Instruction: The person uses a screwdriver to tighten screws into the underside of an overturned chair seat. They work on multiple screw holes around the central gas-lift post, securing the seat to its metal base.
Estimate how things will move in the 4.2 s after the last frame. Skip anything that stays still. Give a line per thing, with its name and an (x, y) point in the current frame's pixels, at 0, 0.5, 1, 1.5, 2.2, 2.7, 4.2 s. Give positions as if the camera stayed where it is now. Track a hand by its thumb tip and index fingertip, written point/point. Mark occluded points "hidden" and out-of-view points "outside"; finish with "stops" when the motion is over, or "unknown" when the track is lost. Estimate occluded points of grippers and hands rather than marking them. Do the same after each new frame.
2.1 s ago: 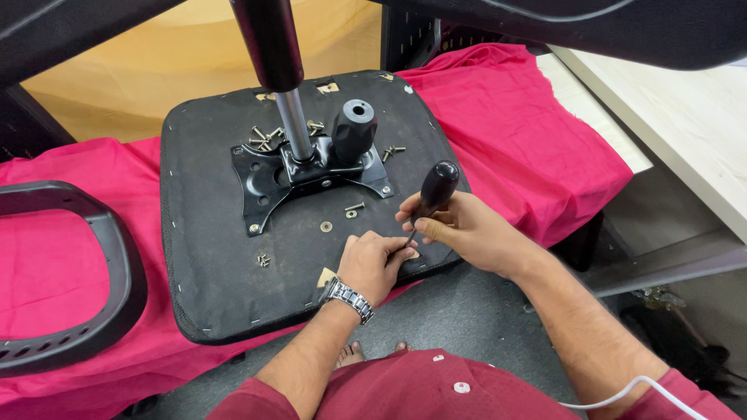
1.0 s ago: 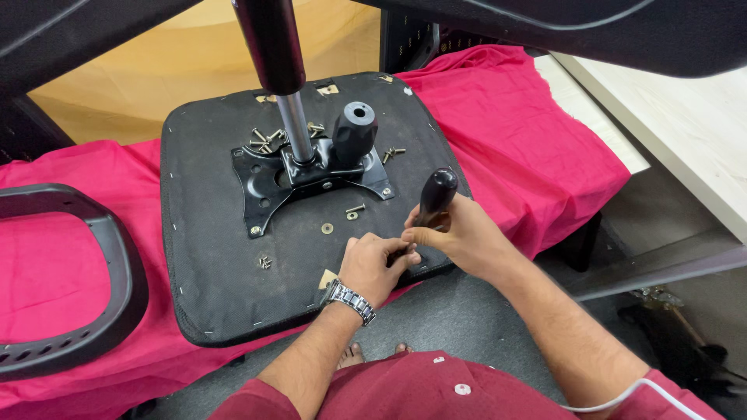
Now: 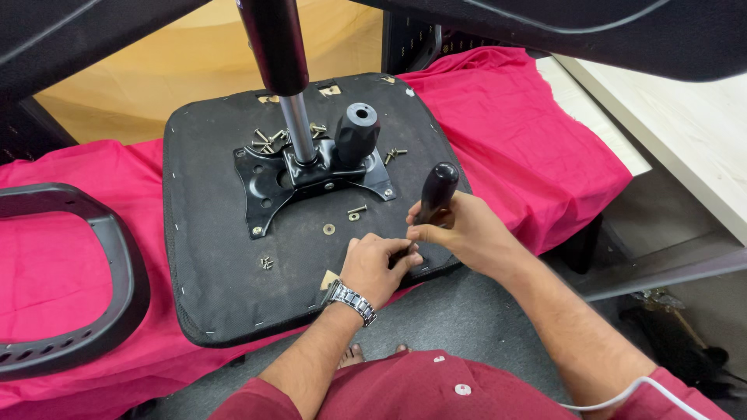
right hand: (415, 233)/(416, 218) (407, 238)/(405, 218) (406, 241)/(409, 221) (404, 246)/(403, 233) (411, 236)/(410, 227) (412, 233)/(409, 222) (410, 235)/(417, 229)

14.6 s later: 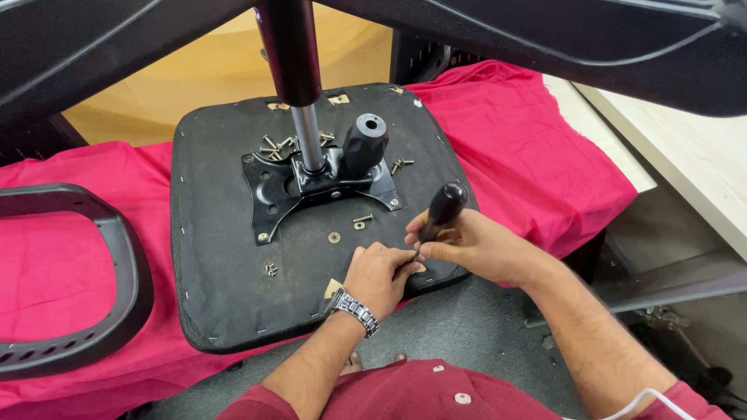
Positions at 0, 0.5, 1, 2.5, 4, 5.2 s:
black-handled screwdriver: (440, 215) (439, 216) (437, 214) (434, 219) (447, 213) (420, 196)
left hand: (420, 264)/(420, 263) (421, 269)/(418, 264) (422, 267)/(420, 263) (421, 268)/(419, 265) (421, 270)/(416, 264) (381, 262)/(383, 254)
right hand: (420, 251)/(412, 234) (417, 250)/(420, 239) (420, 247)/(409, 235) (415, 250)/(410, 239) (419, 243)/(427, 234) (417, 215)/(414, 216)

